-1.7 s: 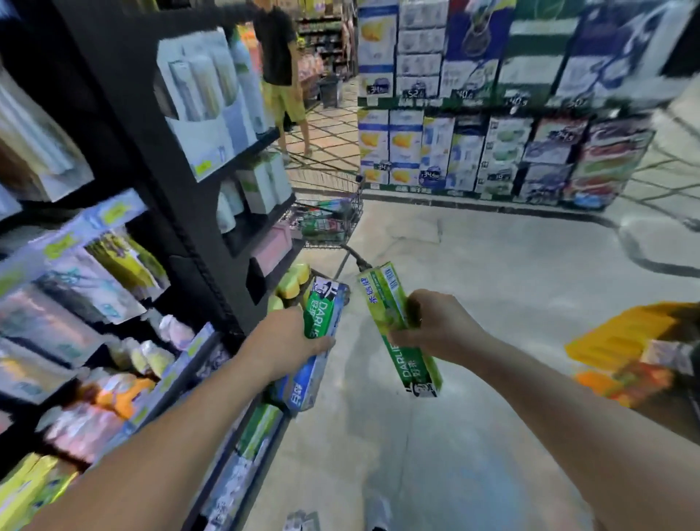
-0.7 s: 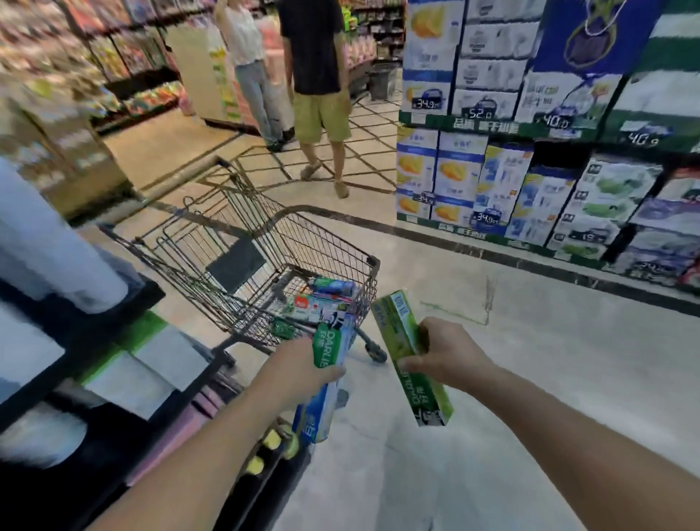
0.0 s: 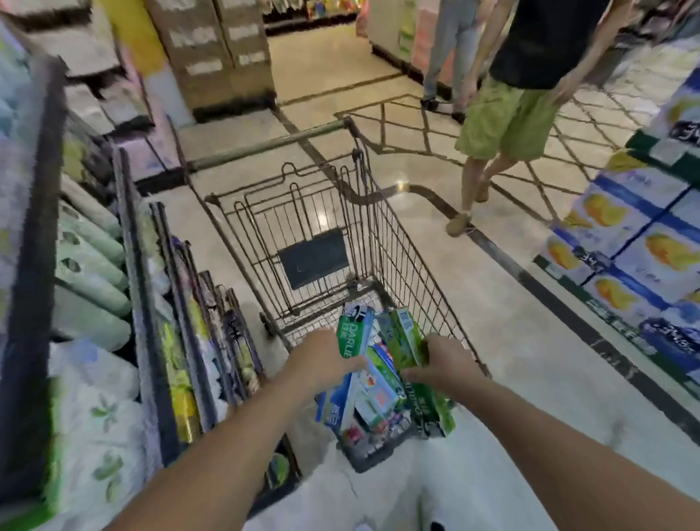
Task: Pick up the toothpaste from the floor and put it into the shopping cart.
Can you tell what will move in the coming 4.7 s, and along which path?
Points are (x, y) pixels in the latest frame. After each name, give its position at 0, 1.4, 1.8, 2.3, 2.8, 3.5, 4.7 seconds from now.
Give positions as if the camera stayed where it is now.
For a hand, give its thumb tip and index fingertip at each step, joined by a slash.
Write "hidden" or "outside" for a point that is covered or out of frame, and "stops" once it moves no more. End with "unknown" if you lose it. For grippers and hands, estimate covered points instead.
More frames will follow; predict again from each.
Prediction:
green and blue Darlie toothpaste box: (343, 367) (375, 390) (375, 390) hidden hidden hidden hidden
lime green Darlie toothpaste box: (416, 371) (405, 346) hidden hidden hidden hidden hidden
left hand: (368, 361)/(335, 363) (361, 385)/(345, 408) outside unknown
right hand: (399, 375)/(421, 362) (398, 368)/(403, 364) (292, 503)/(277, 438) unknown

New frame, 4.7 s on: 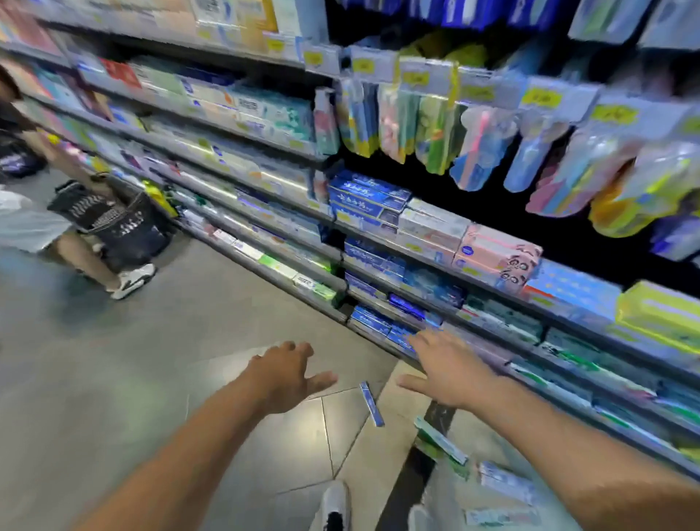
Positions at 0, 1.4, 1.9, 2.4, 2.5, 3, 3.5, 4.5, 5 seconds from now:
dark blue toothpaste box: (372, 404) (370, 402) (393, 379) (415, 324) (431, 324) outside hidden hidden hidden
lime green Darlie toothpaste box: (441, 455) (440, 460) (438, 420) (476, 382) (498, 386) outside hidden hidden hidden
left hand: (336, 375)/(310, 352) (373, 404)/(379, 402) (392, 381)/(383, 378) (425, 327)/(411, 317) (444, 328)/(430, 318) outside unknown
right hand: (392, 378)/(408, 341) (435, 462)/(435, 448) (433, 421)/(443, 418) (472, 374)/(491, 375) (493, 379)/(517, 387) outside unknown

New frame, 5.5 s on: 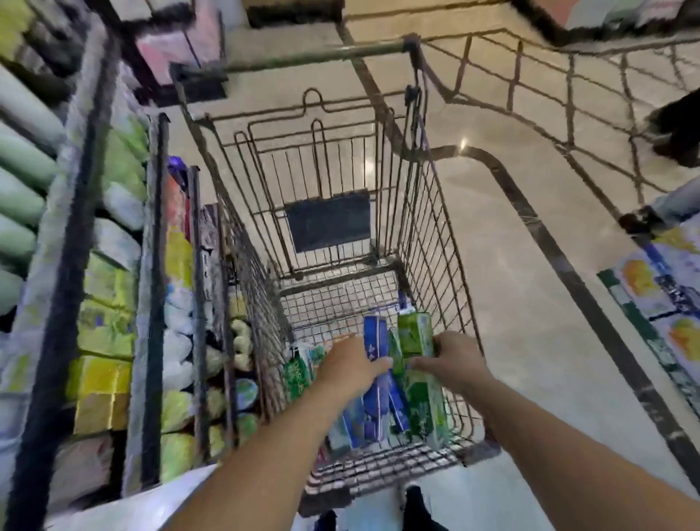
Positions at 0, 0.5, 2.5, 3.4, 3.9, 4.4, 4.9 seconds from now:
dark blue toothpaste box: (376, 377) (386, 388) hidden hidden hidden hidden hidden
left hand: (392, 357)/(371, 366) (392, 377)/(379, 382) unknown
right hand: (407, 363)/(427, 365) (388, 369)/(412, 367) unknown

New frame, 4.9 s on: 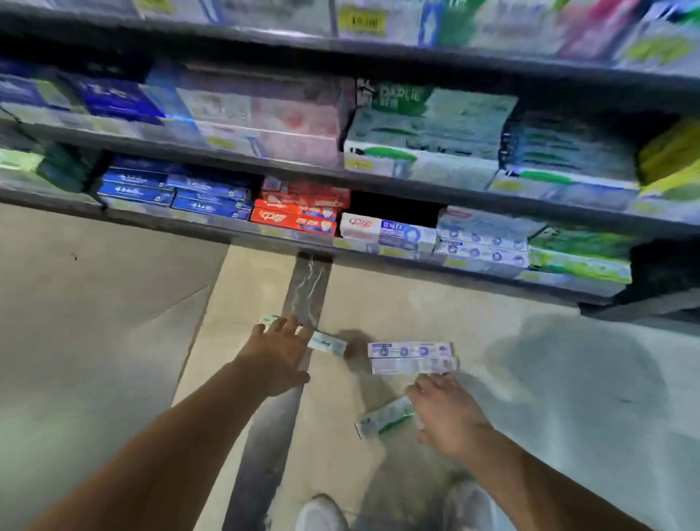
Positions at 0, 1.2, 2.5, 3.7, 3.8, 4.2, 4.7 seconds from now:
pale blue and green Darlie toothpaste box: (305, 335) outside hidden hidden hidden hidden hidden
green and pink Darlie toothpaste box: (394, 414) (591, 137) hidden hidden hidden outside outside

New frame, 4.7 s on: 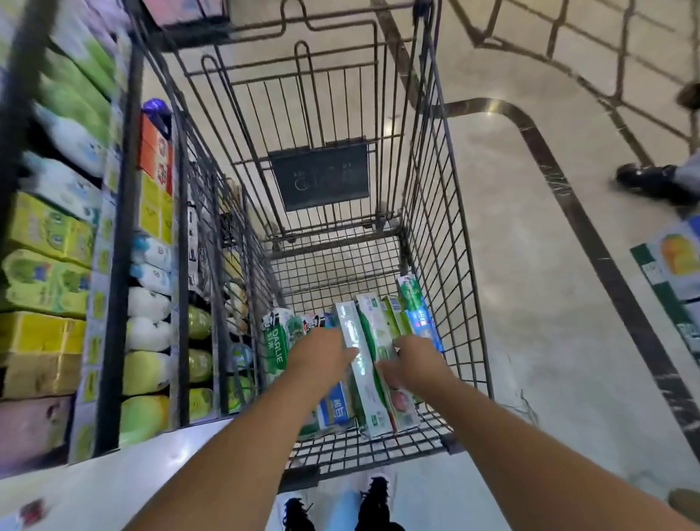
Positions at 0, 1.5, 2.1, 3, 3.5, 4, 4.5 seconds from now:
white toothpaste box with purple circles: outside outside outside outside outside (2, 521) outside

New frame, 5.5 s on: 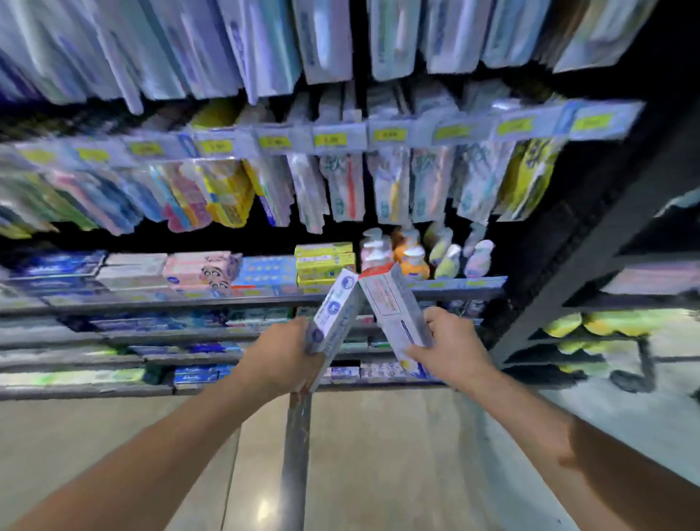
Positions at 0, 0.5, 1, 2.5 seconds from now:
white toothpaste box with purple circles: (331, 325) outside outside outside
white toothpaste box with red end: (398, 317) outside outside outside
left hand: (321, 353)/(303, 347) outside outside outside
right hand: (402, 351)/(416, 333) outside outside outside

